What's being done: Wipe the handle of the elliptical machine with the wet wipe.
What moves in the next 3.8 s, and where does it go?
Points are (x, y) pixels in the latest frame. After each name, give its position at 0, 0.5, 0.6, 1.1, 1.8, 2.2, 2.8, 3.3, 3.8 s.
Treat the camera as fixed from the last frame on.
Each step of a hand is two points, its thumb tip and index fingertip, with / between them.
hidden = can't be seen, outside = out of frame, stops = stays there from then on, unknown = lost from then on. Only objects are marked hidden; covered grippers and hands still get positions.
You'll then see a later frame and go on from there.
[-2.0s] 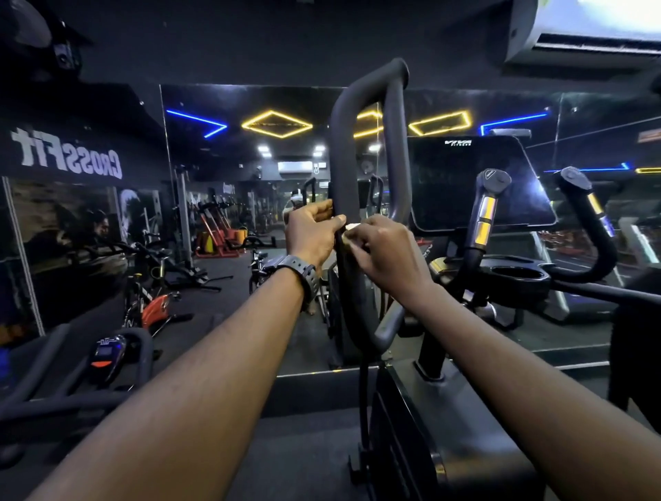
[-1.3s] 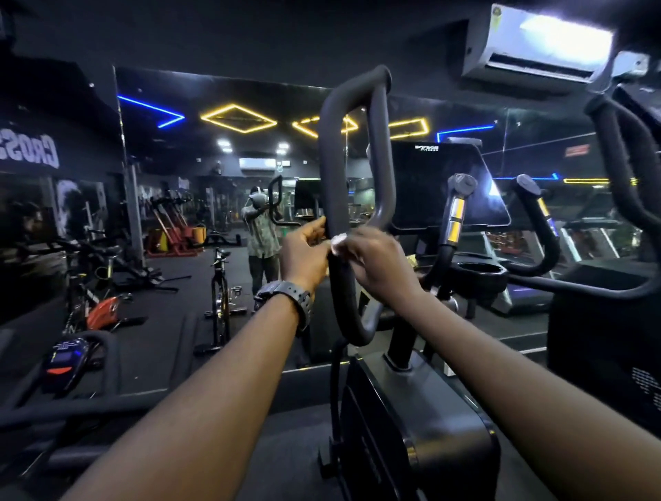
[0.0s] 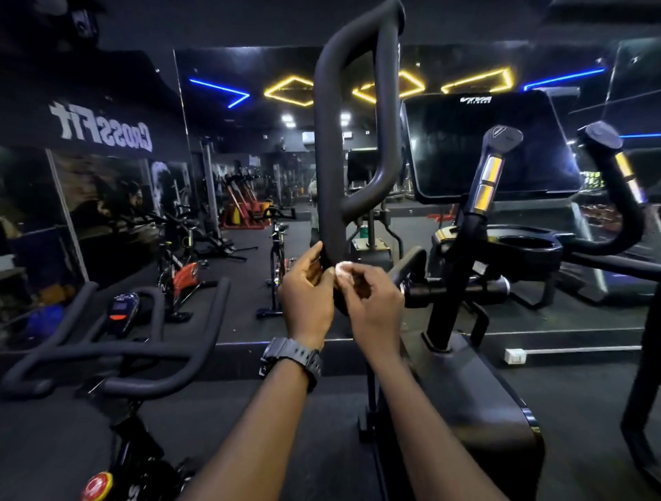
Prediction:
small white wet wipe: (343, 271) (343, 276) (351, 293) (357, 294) (370, 288) (370, 288) (378, 284) (391, 278) (380, 283)
left hand: (330, 273)/(321, 244) (331, 280)/(320, 260) (329, 280)/(319, 260) (333, 286)/(327, 272) (364, 311)/(357, 299) (368, 305)/(375, 293) (381, 305)/(380, 308) (378, 309)/(375, 296) (386, 315)/(379, 283)
right hand: (345, 280)/(347, 269) (347, 287)/(346, 282) (354, 296)/(351, 290) (365, 309)/(357, 284) (383, 328)/(370, 285) (374, 328)/(367, 287) (384, 318)/(375, 283) (394, 299)/(388, 282) (391, 298)/(381, 288)

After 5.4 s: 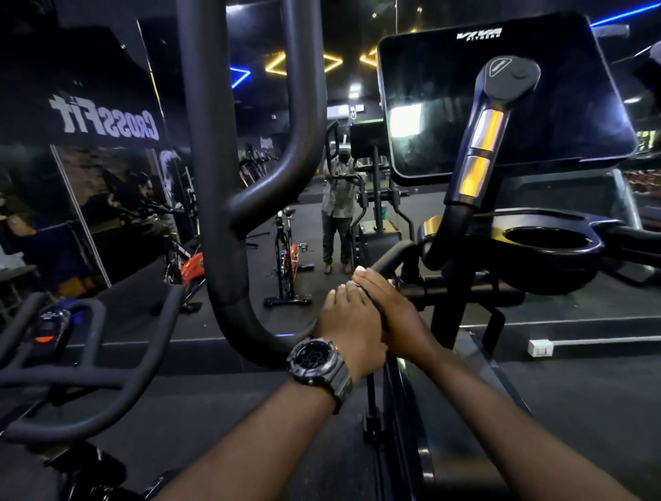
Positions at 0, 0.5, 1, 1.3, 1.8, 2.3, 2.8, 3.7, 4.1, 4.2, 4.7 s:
small white wet wipe: (359, 272) (368, 267) (376, 262) (388, 264) (382, 276) (376, 288) (368, 303) (352, 328) (317, 366) (320, 357) (351, 301)
left hand: (383, 335)/(358, 277) (384, 328)/(369, 272) (376, 316)/(373, 262) (376, 319)/(377, 263) (371, 318)/(372, 269) (356, 294)/(357, 286) (346, 298)/(348, 293) (335, 311)/(331, 301) (316, 330)/(311, 319) (315, 327)/(311, 318) (323, 325)/(311, 324)

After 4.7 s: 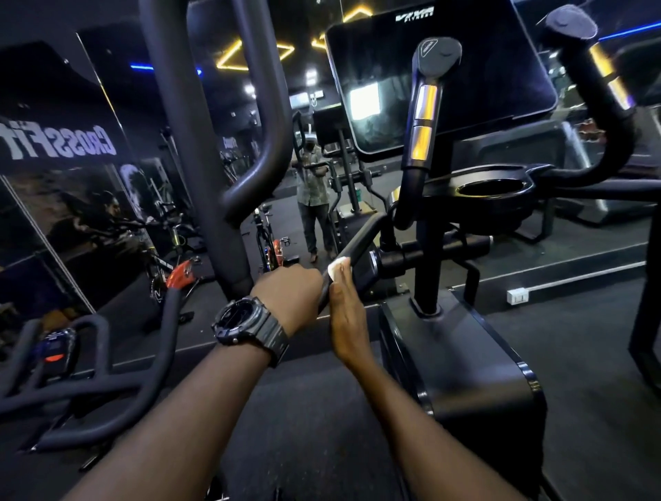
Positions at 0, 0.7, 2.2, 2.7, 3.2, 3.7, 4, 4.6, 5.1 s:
small white wet wipe: (338, 268) (350, 242) hidden (215, 262) (208, 226) (244, 200) (263, 185) (305, 154) (290, 84)
left hand: (318, 289)/(307, 291) (329, 334)/(310, 277) (272, 320)/(265, 313) (246, 302)/(232, 276) (229, 273)/(214, 244) (224, 245)/(200, 210) (226, 244)/(196, 201) (220, 218)/(187, 169) (216, 198)/(189, 154)
right hand: (330, 290)/(339, 265) (376, 273)/(354, 241) (265, 285)/(256, 312) (285, 201)/(221, 251) (252, 225)/(231, 216) (232, 215)/(230, 209) (238, 213)/(226, 204) (295, 156)/(286, 151) (287, 88)/(288, 82)

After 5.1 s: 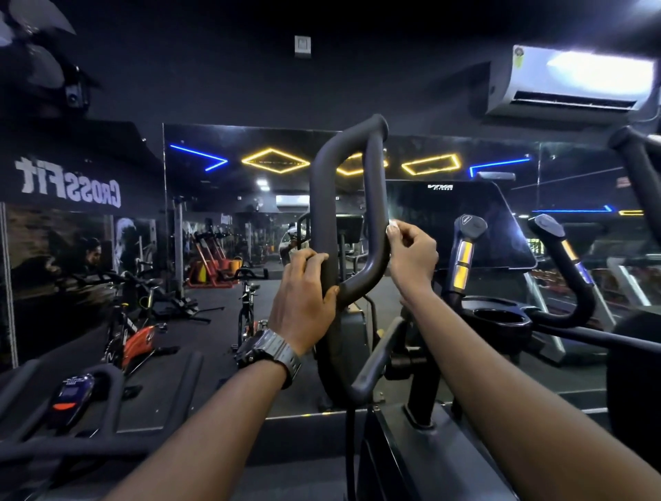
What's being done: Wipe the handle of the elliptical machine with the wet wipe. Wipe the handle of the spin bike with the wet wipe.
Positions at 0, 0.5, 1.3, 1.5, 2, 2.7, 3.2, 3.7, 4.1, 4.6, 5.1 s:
small white wet wipe: (393, 225) (329, 224) (318, 215) (312, 256) (177, 387) (119, 500) (147, 463) stops
left hand: (334, 286)/(323, 254) (330, 276)/(321, 241) (322, 275)/(312, 235) (295, 278)/(288, 231) (134, 405)/(150, 371) outside/(61, 455) (96, 471)/(109, 441) (138, 470)/(138, 469) (138, 471)/(144, 465) (139, 493)/(152, 469) (135, 496)/(142, 468)
right hand: (392, 228)/(389, 223) (331, 242)/(329, 232) (322, 232)/(318, 227) (313, 263)/(311, 259) (180, 395)/(181, 388) outside/(116, 490) (149, 473)/(148, 465) (153, 455)/(156, 456) (151, 455)/(155, 456) (155, 463)/(161, 458) (149, 459)/(155, 457)

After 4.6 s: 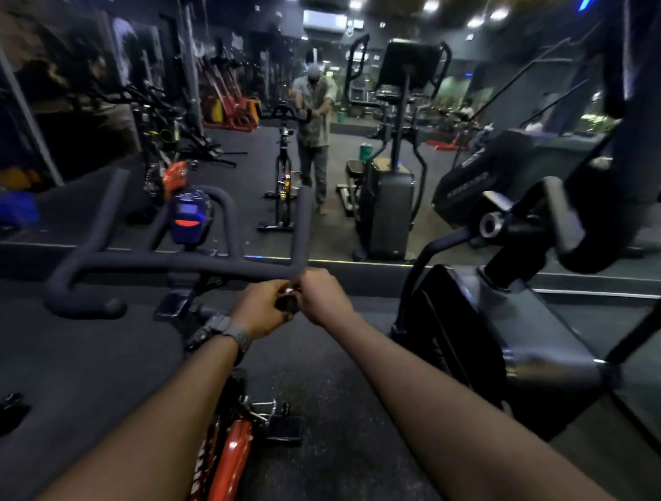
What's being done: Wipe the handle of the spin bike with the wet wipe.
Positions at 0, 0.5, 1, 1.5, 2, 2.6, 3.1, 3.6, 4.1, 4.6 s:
small white wet wipe: (289, 292) (282, 290) (278, 296) (288, 286) (258, 306) (227, 309) (226, 308) (194, 305) (187, 306) (239, 310)
left hand: (295, 317)/(294, 298) (285, 318)/(282, 295) (285, 318)/(267, 307) (273, 322)/(257, 308) (255, 332)/(234, 312) (236, 327)/(218, 309) (211, 328)/(201, 301) (180, 323)/(198, 303) (186, 306)/(194, 309) (201, 312)/(202, 290)
right hand: (298, 293)/(298, 289) (288, 288)/(290, 287) (284, 295)/(284, 293) (289, 290)/(285, 288) (266, 310)/(264, 308) (246, 325)/(232, 314) (250, 323)/(228, 305) (199, 319)/(198, 313) (205, 333)/(201, 329) (238, 322)/(244, 306)

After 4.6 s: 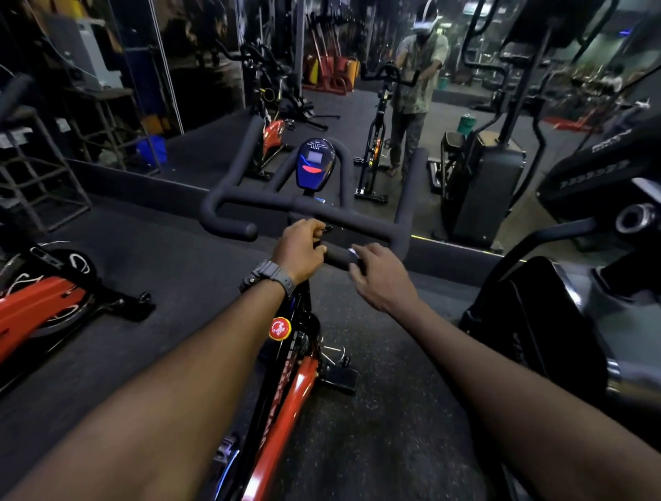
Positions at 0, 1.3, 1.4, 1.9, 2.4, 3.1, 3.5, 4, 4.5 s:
small white wet wipe: (353, 254) (390, 241) (392, 242) (397, 261) (401, 267) (347, 279) (365, 267) (388, 252) (407, 238)
left hand: (322, 249)/(324, 231) (365, 268)/(365, 266) (364, 266)/(368, 268) (362, 266)/(371, 258) (360, 267)/(372, 258) (344, 266)/(364, 255) (322, 260)/(340, 243) (358, 267)/(367, 261) (375, 267)/(382, 267)
right hand: (353, 264)/(357, 252) (408, 258)/(388, 244) (405, 263)/(387, 250) (399, 267)/(395, 255) (395, 265)/(394, 255) (342, 273)/(337, 263) (322, 264)/(318, 254) (349, 273)/(348, 264) (410, 241)/(410, 235)

